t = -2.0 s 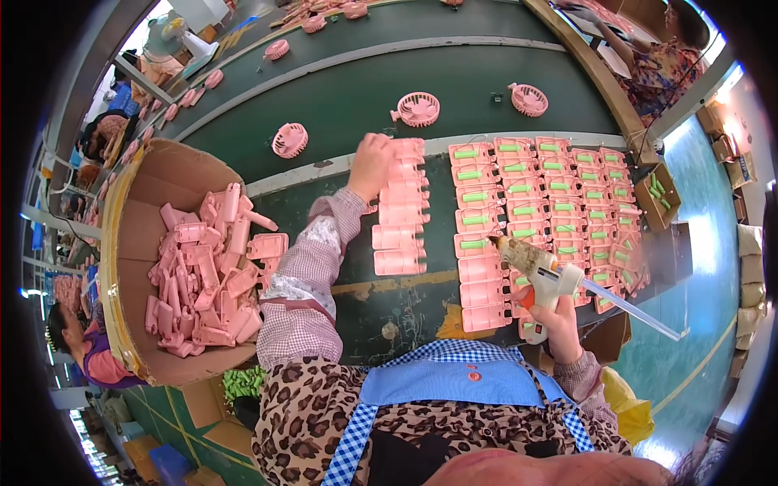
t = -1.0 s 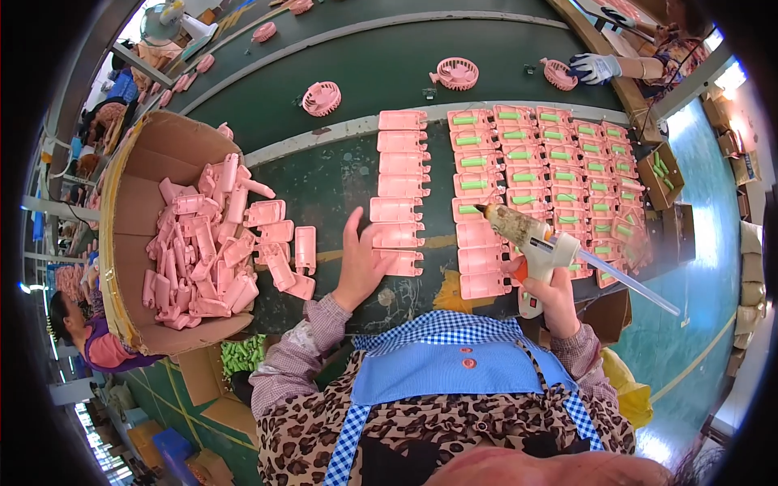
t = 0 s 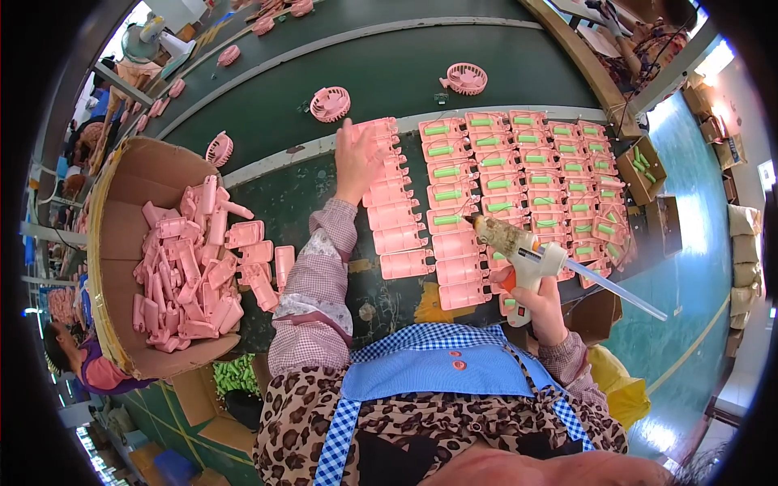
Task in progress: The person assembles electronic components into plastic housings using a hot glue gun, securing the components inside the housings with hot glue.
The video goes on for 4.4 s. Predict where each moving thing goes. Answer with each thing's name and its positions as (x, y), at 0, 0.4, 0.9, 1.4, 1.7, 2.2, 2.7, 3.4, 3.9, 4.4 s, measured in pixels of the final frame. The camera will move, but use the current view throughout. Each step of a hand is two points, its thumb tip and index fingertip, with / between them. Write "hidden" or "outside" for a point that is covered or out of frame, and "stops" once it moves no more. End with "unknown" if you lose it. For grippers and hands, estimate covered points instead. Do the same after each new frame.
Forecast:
hot glue gun: (528, 254) (530, 253) (531, 251) (533, 255) (523, 251) (523, 250) (520, 249) (524, 260) (528, 271) (531, 272)
pink plastic housing: (378, 128) (399, 133) (395, 128) stops
pink plastic housing: (387, 147) (406, 153) (397, 149) stops
pink plastic housing: (390, 169) (409, 176) (400, 170) stops
pink plastic housing: (388, 191) (403, 200) (403, 193) stops
pink plastic housing: (399, 239) (399, 239) (412, 247) (406, 240) stops
pink plastic housing: (261, 289) (261, 289) (261, 289) (261, 289) (262, 284) (264, 297) (268, 307) (373, 297) (410, 293) (407, 297)
pink plastic housing: (283, 305) (283, 305) (283, 305) (283, 305) (283, 305) (283, 305) (285, 306) (384, 320) (422, 314) (419, 313)
left hand: (384, 152)/(372, 125) (407, 160)/(396, 134) (414, 289)/(403, 232) (349, 264)/(330, 238) (269, 290)/(256, 282) (260, 302)/(255, 299) (280, 307)/(273, 310) (364, 313)/(360, 307) (412, 303)/(409, 279) (405, 333)/(405, 320)

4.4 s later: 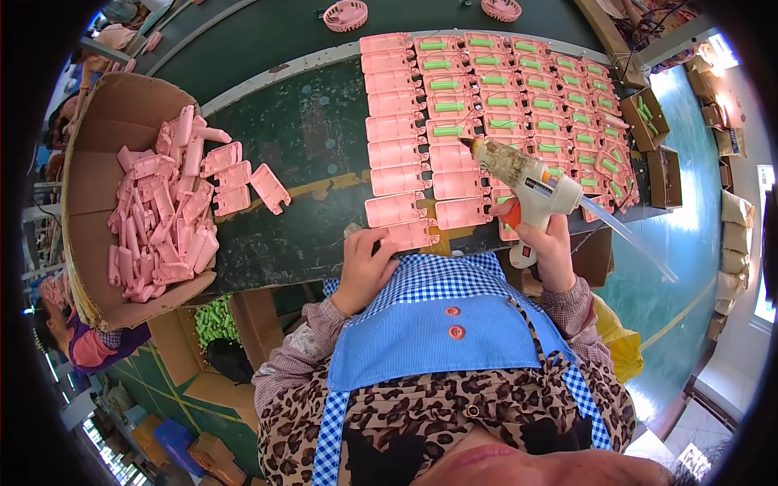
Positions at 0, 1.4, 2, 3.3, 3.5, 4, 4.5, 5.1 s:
hot glue gun: (535, 191) (536, 181) (523, 174) (518, 165) stops
pink plastic housing: (410, 234) (324, 180) (322, 200) stops
pink plastic housing: (270, 187) (270, 187) (273, 183) (305, 180) stops
pink plastic housing: (221, 158) (221, 158) (221, 158) (227, 155) (248, 147) (305, 112) (319, 112) (330, 103)
pink plastic housing: (232, 176) (232, 176) (232, 176) hidden hidden (244, 115) (273, 122) (264, 90)
pink plastic housing: (231, 200) (231, 200) (231, 200) (219, 201) (232, 193) (254, 121) (275, 113) (296, 101)
left hand: (393, 262)/(394, 246) (328, 195)/(312, 175) (268, 196)/(265, 191) (266, 157)/(237, 153) (284, 162)/(257, 150) (303, 158)/(303, 132) (291, 131)/(273, 110) (340, 119)/(308, 88)
right hand: (521, 228)/(512, 196) (524, 221)/(515, 187) (516, 214)/(507, 187) (514, 206)/(511, 184) (514, 207)/(505, 184) (507, 206)/(499, 178) (509, 207)/(497, 181) (511, 211)/(496, 185)

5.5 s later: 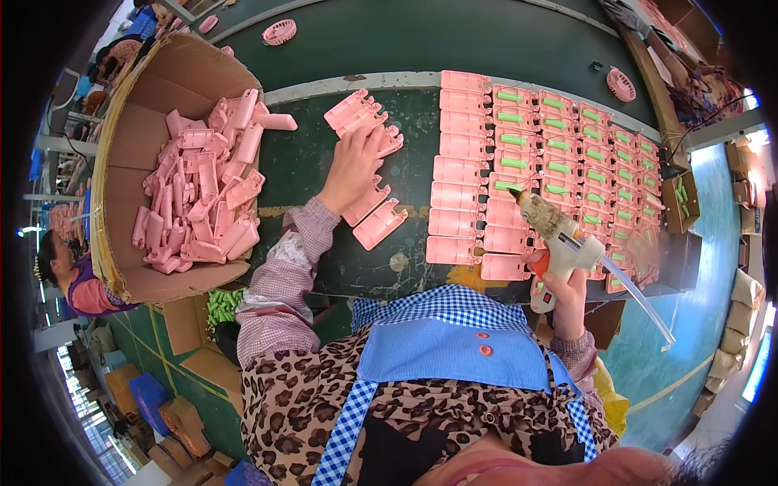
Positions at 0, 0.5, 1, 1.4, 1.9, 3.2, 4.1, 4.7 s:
hot glue gun: (563, 239) (567, 245) (574, 245) (574, 242) (577, 251) (568, 240) stops
pink plastic housing: (367, 202) (367, 202) (367, 202) (365, 202) (377, 188) stops
pink plastic housing: (388, 141) (329, 80) (373, 97) stops
pink plastic housing: (393, 147) (376, 162) stops
pink plastic housing: (277, 122) (277, 122) (277, 122) (277, 122) (277, 122) (294, 153) (320, 163) (391, 271)
pink plastic housing: hidden hidden hidden hidden hidden (262, 151) (300, 153) (386, 244)
left hand: (376, 160)/(382, 127) (333, 89)/(330, 69) (359, 101)/(359, 80) (388, 248)/(374, 199) (351, 166)/(328, 131) (286, 153)/(266, 143) (303, 169)/(299, 166) (378, 262)/(379, 254)

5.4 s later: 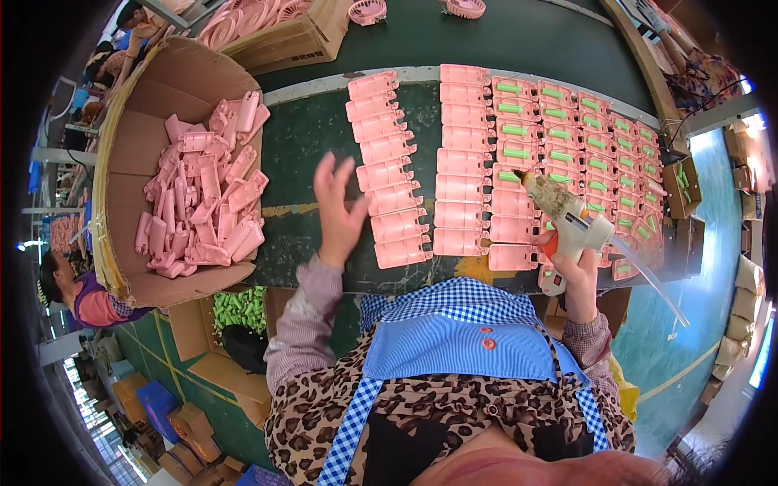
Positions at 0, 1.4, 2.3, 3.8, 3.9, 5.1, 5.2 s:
hot glue gun: (573, 224) (574, 217) (576, 216) (587, 186) (588, 185) (577, 184) (578, 185)
pink plastic housing: (384, 174) (400, 171) stops
pink plastic housing: (387, 148) (402, 147) (408, 142) stops
left hand: (370, 193)/(352, 163) (389, 175)/(378, 138) unknown
right hand: (557, 258)/(553, 228) (559, 251)/(558, 238) (562, 250)/(564, 222) (577, 222)/(579, 203) (576, 223)/(579, 204) (565, 218)/(567, 198) (565, 218)/(567, 196)

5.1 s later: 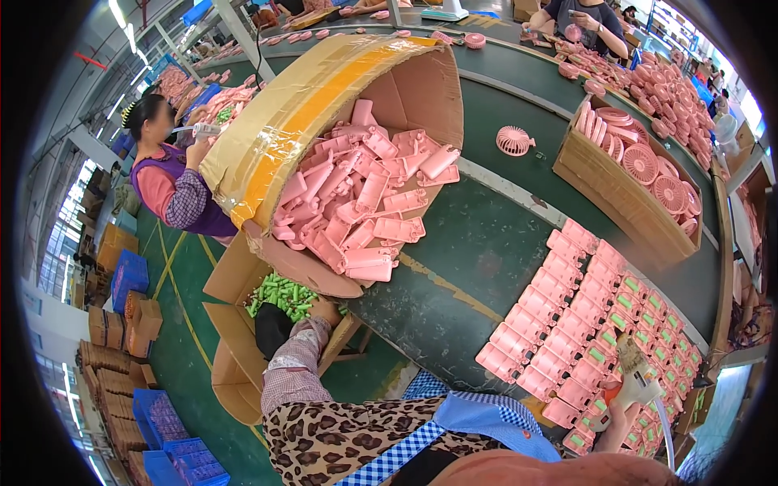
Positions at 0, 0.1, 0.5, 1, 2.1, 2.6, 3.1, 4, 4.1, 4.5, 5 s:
left hand: (345, 316)/(332, 296) (345, 316)/(331, 294) (342, 313)/(328, 293) (344, 318)/(334, 299) (334, 322)/(335, 301) (337, 320)/(338, 300) (334, 319)/(331, 301) (336, 314)/(333, 301) (336, 312)/(333, 297) (331, 309)/(330, 297) (321, 304)/(318, 291)

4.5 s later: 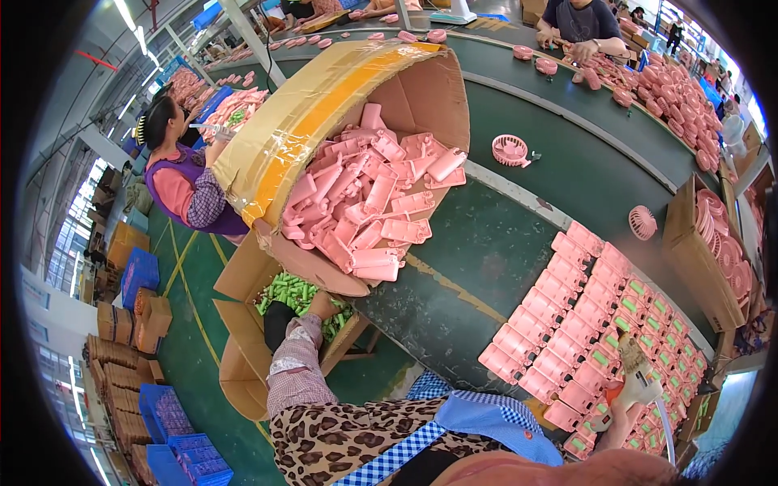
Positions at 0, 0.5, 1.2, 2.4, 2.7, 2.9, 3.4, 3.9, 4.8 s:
hot glue gun: (639, 379) (638, 380) (639, 374) (637, 373) (635, 372) (638, 369) (646, 370) (649, 374) (644, 395)
bunch of green batteries: hidden hidden (297, 278) (284, 309) (283, 311) (277, 305) (243, 273) (216, 246) (166, 74)
left hand: (339, 309)/(338, 297) (330, 304)/(327, 290) (310, 282)/(310, 281) (274, 281)/(280, 277) (270, 282)/(276, 278) (262, 277)/(267, 272) (250, 278)/(246, 264) (200, 230)/(206, 228) unknown

